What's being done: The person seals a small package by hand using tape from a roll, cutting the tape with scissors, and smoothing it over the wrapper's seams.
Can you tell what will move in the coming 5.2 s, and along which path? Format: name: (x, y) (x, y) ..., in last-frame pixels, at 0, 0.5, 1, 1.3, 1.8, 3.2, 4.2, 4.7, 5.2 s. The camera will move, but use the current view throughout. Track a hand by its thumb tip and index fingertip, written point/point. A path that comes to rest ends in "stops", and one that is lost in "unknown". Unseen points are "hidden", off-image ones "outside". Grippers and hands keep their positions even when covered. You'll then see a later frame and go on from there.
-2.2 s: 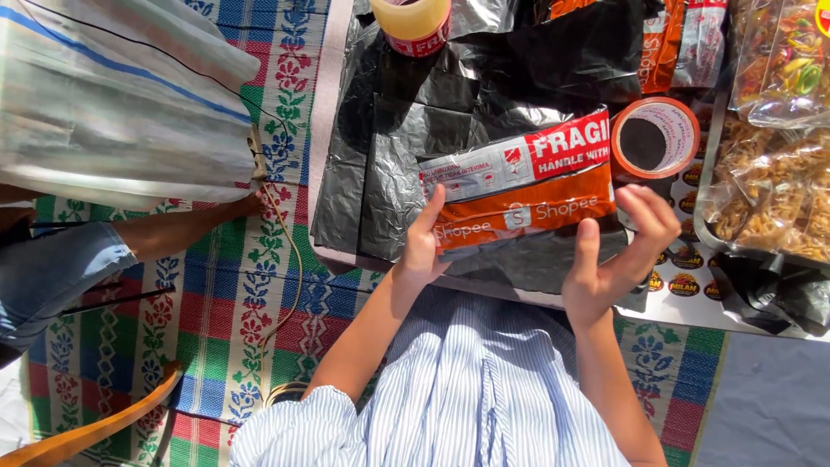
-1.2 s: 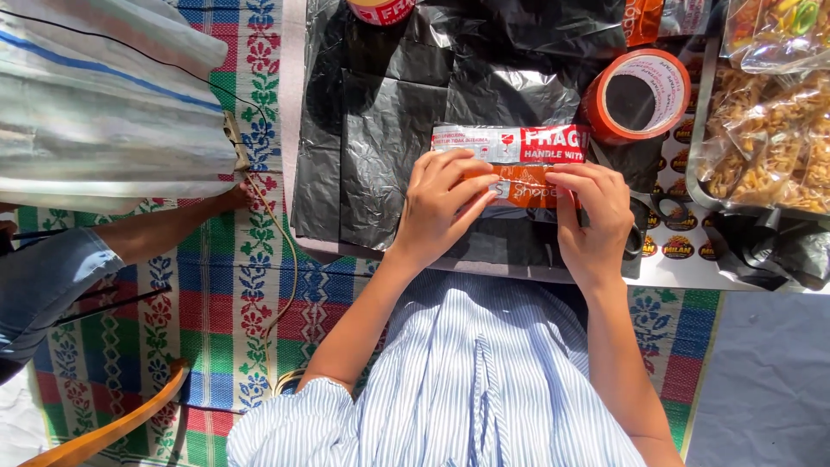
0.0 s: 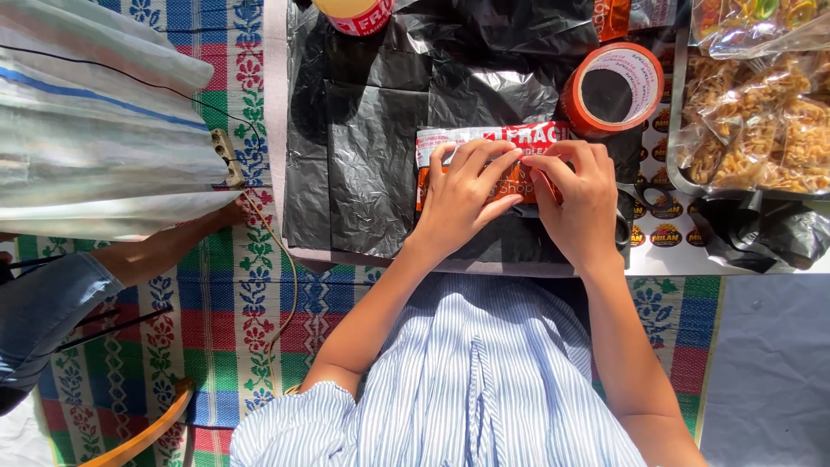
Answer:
left hand: (519, 199)/(519, 157) (516, 199)/(519, 153) (518, 200)/(519, 152) (515, 201)/(519, 153) (513, 199)/(524, 162) (514, 202)/(525, 161) (494, 196)/(496, 169) (489, 195)/(496, 167) (489, 198)/(494, 163)
right hand: (536, 171)/(529, 160) (530, 161)/(523, 159) (530, 178)/(526, 172) (537, 185)/(526, 183) (539, 184)/(519, 182) (540, 187)/(515, 178) (512, 189)/(505, 180) (512, 188)/(500, 176) (511, 188)/(496, 175)

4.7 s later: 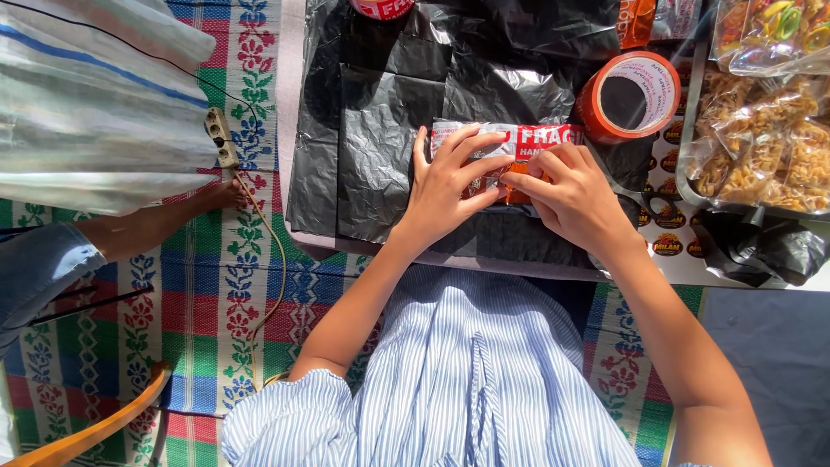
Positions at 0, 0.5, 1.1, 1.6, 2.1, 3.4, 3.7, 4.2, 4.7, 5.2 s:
small black package with orange and fragile tape: (506, 166) (506, 166) (506, 166) (505, 170) (505, 168) (525, 192) (531, 180) (541, 127) (564, 121) (513, 98)
left hand: (502, 193)/(511, 165) (502, 196)/(510, 161) (504, 196)/(512, 161) (453, 174)/(452, 151) (431, 174)/(425, 179) (442, 173)/(455, 164) (444, 157)/(458, 146) (444, 113)/(465, 101) (457, 117)/(443, 73) (426, 147)/(451, 126)
right hand: (524, 188)/(513, 175) (523, 188)/(509, 174) (524, 187)/(514, 175) (615, 175)/(600, 174) (575, 176)/(575, 175) (612, 190)/(577, 187) (628, 178)/(588, 173) (620, 147)/(608, 125) (632, 159)/(634, 138) (489, 221)/(502, 178)

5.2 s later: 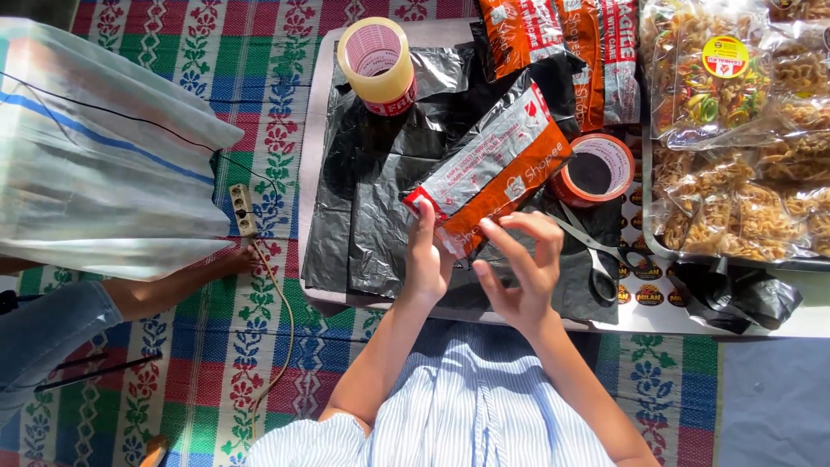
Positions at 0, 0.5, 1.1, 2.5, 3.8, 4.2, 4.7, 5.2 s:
small black package with orange and fragile tape: (492, 165) (506, 215) (531, 194) (479, 214) stops
left hand: (421, 204)/(443, 188) (423, 197)/(453, 195) (475, 215)/(470, 193) (445, 226)/(412, 185) (493, 250)/(492, 239) (469, 242)/(475, 237) (466, 244)/(480, 237) (463, 246)/(486, 240)
right hand: (475, 262)/(482, 226) (594, 210)/(578, 188) (608, 192)/(590, 189) (498, 251)/(499, 233) (505, 250)/(506, 243) (509, 237)/(499, 235) (500, 236)/(489, 237) (504, 239)/(488, 241)

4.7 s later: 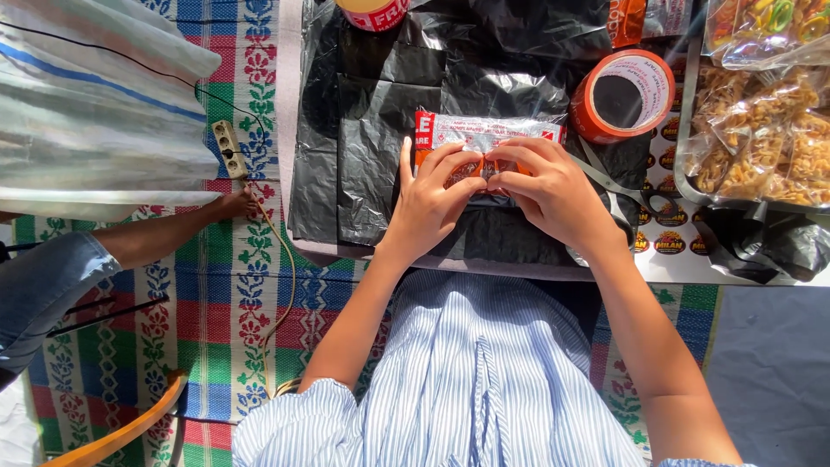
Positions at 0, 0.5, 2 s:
left hand: (469, 192)/(485, 184) (465, 195)/(491, 187) (434, 160)/(435, 149)
right hand: (508, 183)/(495, 185) (513, 186)/(494, 189) (520, 159)/(517, 92)

